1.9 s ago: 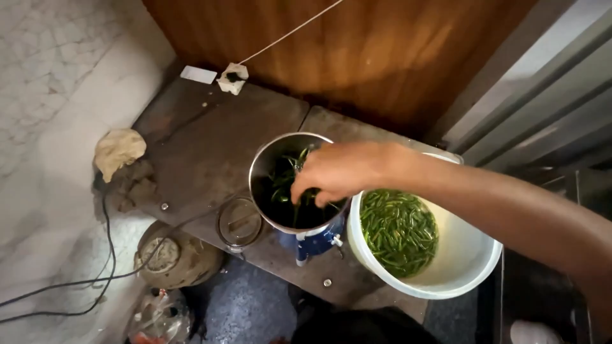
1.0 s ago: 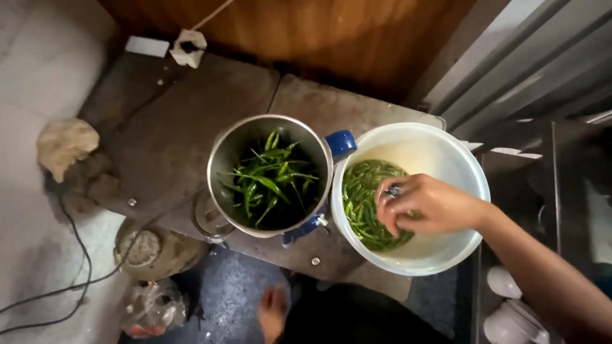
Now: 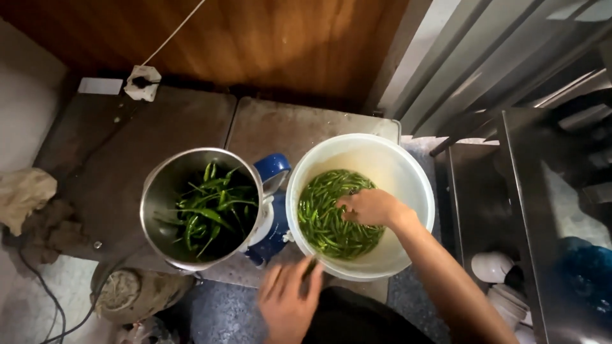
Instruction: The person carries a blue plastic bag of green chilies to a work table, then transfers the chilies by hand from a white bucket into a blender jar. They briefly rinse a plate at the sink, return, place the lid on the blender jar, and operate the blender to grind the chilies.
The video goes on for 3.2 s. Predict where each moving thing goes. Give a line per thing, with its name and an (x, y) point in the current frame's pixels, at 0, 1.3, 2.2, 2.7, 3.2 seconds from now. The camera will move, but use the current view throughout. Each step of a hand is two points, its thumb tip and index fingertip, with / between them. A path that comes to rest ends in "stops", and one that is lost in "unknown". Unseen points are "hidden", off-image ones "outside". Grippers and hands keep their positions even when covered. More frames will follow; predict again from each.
handful of green chilies: hidden hidden (340, 226) (345, 210) (351, 195)
left hand: (313, 264)/(298, 256) (294, 196)/(291, 166) (300, 194)/(296, 169) stops
right hand: (346, 214)/(340, 204) (353, 241)/(329, 224) (336, 241)/(314, 222) (366, 209)/(333, 208) (364, 196)/(340, 184)

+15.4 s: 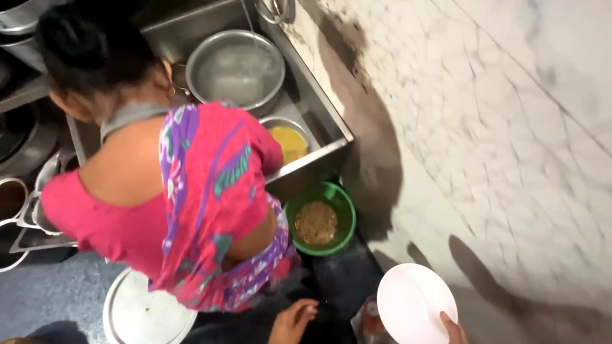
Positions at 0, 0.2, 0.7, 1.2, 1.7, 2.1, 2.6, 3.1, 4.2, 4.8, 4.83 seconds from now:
small pale pink-white plate: (417, 305) (399, 242) (329, 126) (287, 55) (284, 22) (285, 27) (285, 23) (279, 19) (282, 22) stops
left hand: (309, 306)/(312, 301) (322, 212)/(327, 208) (300, 38)/(299, 33) outside outside outside outside outside outside outside outside
right hand: (446, 311)/(441, 302) (424, 251)/(421, 243) (342, 137)/(347, 137) (298, 63)/(298, 63) (286, 29)/(284, 27) (293, 34)/(291, 33) (289, 29)/(286, 25) (286, 26)/(285, 21) (287, 27)/(286, 22) (290, 31)/(290, 26) (291, 30)/(290, 26)

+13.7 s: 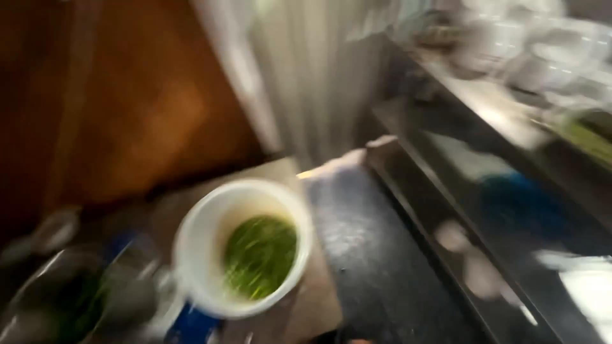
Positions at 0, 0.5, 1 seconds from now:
clear round blender lid: hidden (198, 231) (222, 233)
right hand: (380, 325)/(375, 322) (352, 253)/(349, 253) (313, 256)/(312, 257)

